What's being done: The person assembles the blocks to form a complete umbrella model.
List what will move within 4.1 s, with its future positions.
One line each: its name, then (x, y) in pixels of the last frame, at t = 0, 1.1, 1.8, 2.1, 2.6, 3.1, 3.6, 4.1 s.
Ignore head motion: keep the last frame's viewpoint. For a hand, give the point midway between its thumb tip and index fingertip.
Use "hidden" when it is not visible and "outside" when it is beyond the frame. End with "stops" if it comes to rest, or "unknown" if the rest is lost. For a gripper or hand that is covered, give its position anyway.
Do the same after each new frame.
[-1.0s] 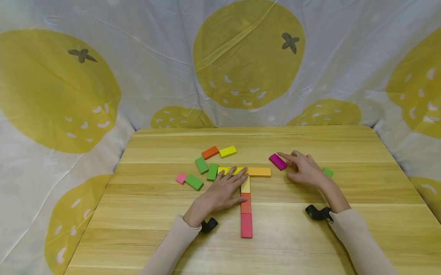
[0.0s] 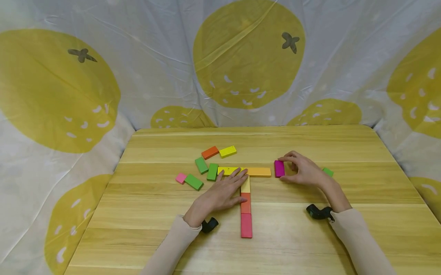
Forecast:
right hand: (276, 170) (272, 166) (273, 166) (275, 165) (294, 169) (298, 175) (297, 173) (299, 170)

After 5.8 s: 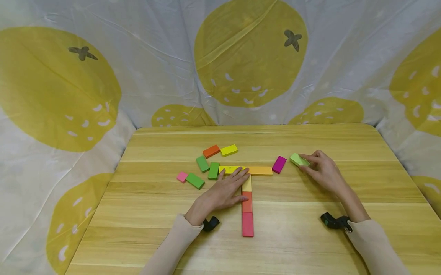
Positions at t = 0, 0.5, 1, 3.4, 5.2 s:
light green block: (299, 160) (287, 152) (280, 148) (274, 148) (274, 149)
right hand: (296, 162) (285, 153) (277, 148) (273, 150) (279, 152)

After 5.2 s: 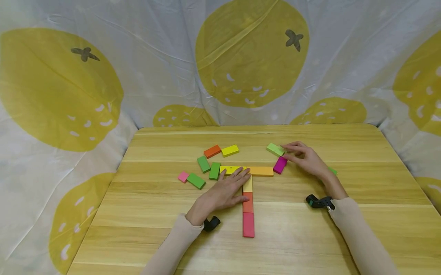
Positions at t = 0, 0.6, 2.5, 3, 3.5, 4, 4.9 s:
green block: (333, 172) (333, 172) (312, 164) (308, 164) (303, 161) (302, 153) (262, 141)
right hand: (280, 152) (313, 159) (311, 167) (307, 167) (301, 164) (300, 154) (259, 141)

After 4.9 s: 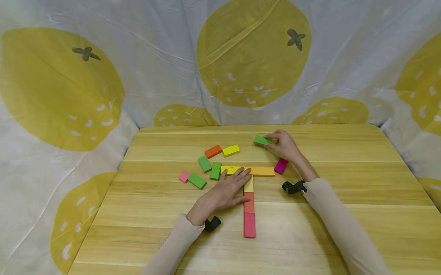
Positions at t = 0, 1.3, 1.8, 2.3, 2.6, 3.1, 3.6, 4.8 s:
right hand: (261, 141) (260, 143) (260, 143) (269, 142) (276, 152) (277, 156) stops

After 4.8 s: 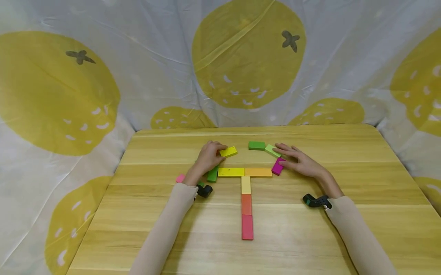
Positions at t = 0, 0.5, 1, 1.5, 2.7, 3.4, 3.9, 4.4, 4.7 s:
short yellow block: (229, 152) (234, 146) (240, 145) stops
red-orange block: (208, 154) (208, 154) (208, 154) (208, 154) (208, 154) (214, 152) (222, 152) stops
left hand: (222, 153) (227, 147) (233, 146) (233, 148) (211, 147) (207, 153) (216, 153) (219, 155) (219, 155)

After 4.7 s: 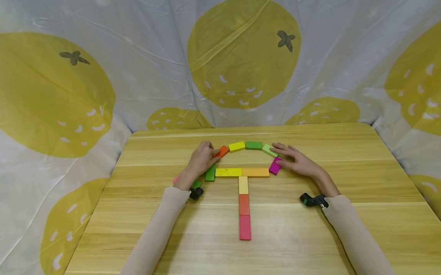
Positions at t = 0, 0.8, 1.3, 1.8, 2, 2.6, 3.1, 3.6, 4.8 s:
green block: (210, 173) (210, 172) (210, 171) (210, 163) stops
left hand: (216, 155) (208, 167) (206, 172) (205, 165) stops

